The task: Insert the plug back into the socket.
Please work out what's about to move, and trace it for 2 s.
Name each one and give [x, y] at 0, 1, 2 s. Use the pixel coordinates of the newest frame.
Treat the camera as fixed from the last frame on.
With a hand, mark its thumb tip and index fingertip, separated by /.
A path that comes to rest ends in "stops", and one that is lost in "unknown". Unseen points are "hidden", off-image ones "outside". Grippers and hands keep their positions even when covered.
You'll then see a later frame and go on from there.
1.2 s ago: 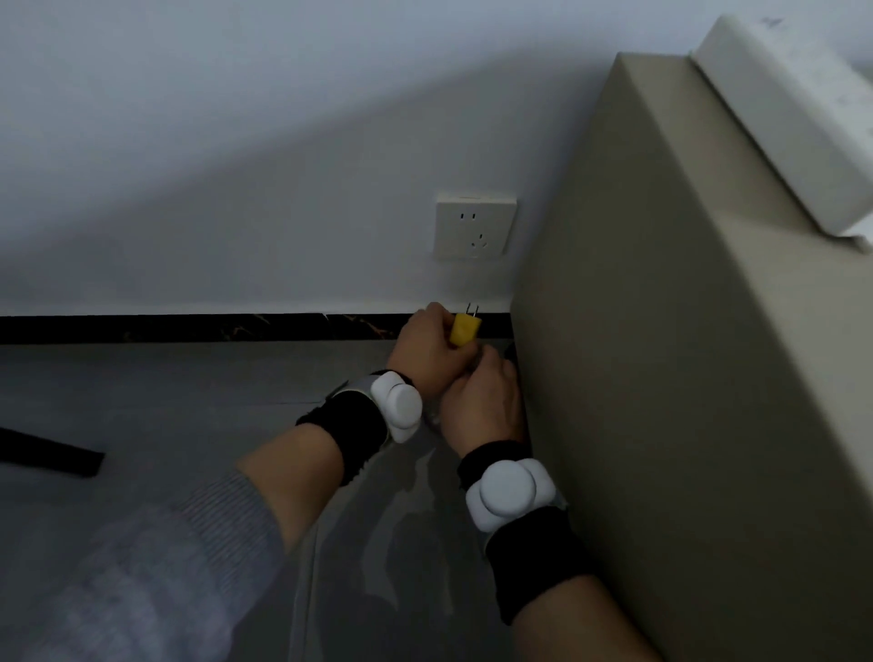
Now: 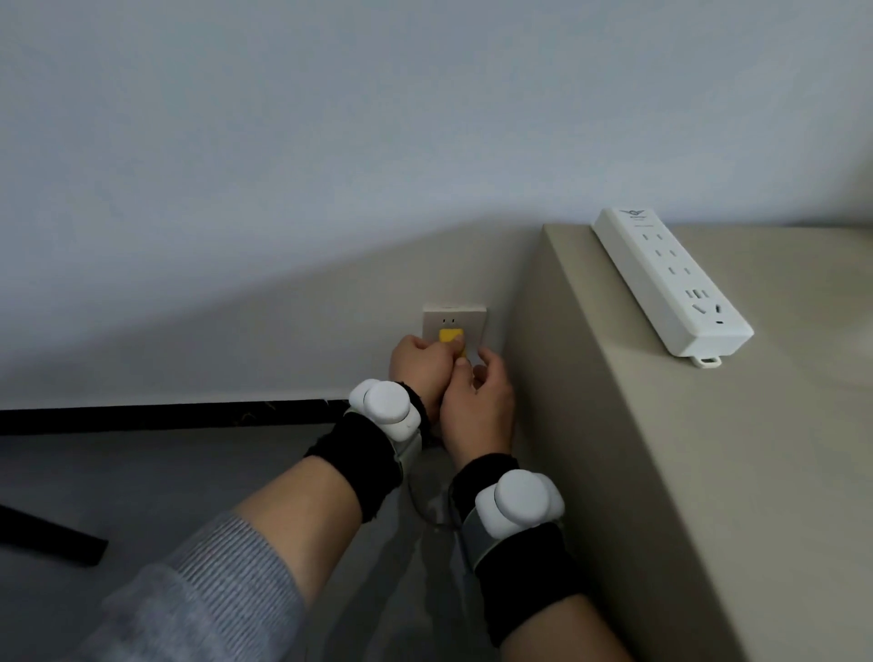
left hand: [461, 336]/[446, 352] [462, 341]/[450, 347] [392, 351]/[388, 357]
right hand: [461, 357]/[477, 344] [445, 364]/[457, 352] [448, 325]/[447, 352]

